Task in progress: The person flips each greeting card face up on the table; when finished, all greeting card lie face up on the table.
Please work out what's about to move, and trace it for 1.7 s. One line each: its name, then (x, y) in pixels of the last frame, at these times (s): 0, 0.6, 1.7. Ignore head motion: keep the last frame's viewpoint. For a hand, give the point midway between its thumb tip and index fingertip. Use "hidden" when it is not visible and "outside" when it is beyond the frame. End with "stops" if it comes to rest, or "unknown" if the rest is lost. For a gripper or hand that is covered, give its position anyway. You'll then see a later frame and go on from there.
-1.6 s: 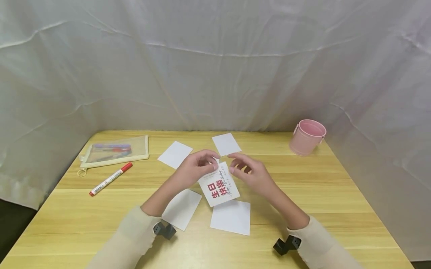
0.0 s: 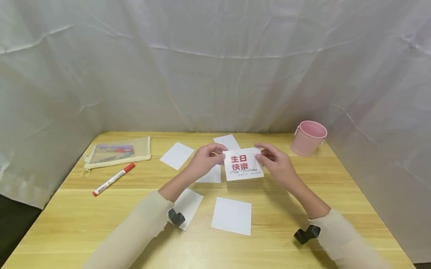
white birthday greeting card: (243, 164) (265, 170) (266, 162)
left hand: (228, 153) (252, 160) (253, 151)
right hand: (257, 150) (275, 159) (276, 152)

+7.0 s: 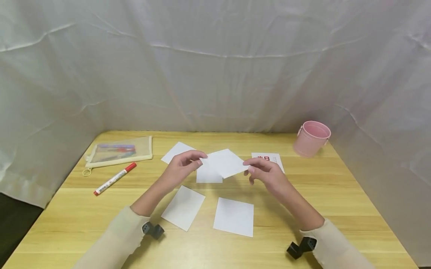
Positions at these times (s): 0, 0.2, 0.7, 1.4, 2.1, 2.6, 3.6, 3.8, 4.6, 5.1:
white greeting card with red calligraphy: (226, 163) (225, 161) (226, 167) (256, 183) (276, 187) (276, 188) (269, 188) stops
left hand: (206, 160) (206, 160) (207, 162) (237, 175) (260, 175) (259, 177) (220, 191) (211, 181) (205, 160) (206, 159)
right hand: (247, 168) (247, 164) (247, 161) (267, 167) (286, 177) (284, 179) (240, 203) (233, 191) (220, 160) (222, 160)

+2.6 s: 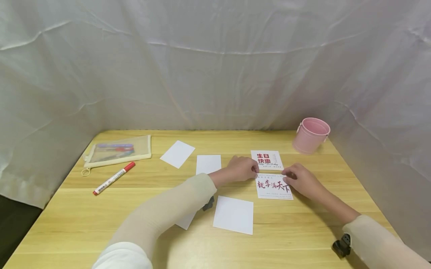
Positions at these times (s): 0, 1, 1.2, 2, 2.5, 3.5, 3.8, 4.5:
white greeting card with red calligraphy: (274, 186) (265, 187) stops
white greeting card with red calligraphy: (209, 164) (209, 164) (209, 164) (205, 168) (207, 167) (205, 191) (205, 196) (218, 166)
left hand: (259, 175) (220, 190) (211, 179) (205, 159) (205, 157) (208, 167) (212, 172) (208, 164)
right hand: (284, 176) (240, 201) (232, 189) (219, 158) (221, 158) (230, 180) (230, 183) (244, 159)

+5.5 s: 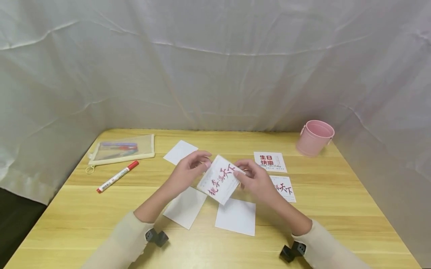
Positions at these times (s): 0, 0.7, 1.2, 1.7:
white greeting card with red calligraphy: (220, 179) (224, 171) (233, 163) (236, 160)
left hand: (212, 160) (209, 161) (222, 153) (226, 152)
right hand: (235, 170) (241, 158) (245, 153) (247, 153)

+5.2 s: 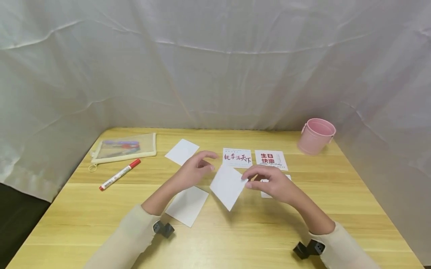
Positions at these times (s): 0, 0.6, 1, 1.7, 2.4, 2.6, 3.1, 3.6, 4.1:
white greeting card with red calligraphy: (228, 186) (235, 161) (230, 148) (229, 179) (238, 185) (239, 184) stops
left hand: (218, 163) (218, 162) (215, 159) (210, 153) (229, 174) (230, 172) (232, 173) (212, 160) (176, 154)
right hand: (247, 182) (258, 160) (252, 162) (249, 172) (251, 175) (252, 173) (254, 174) (241, 166) (205, 151)

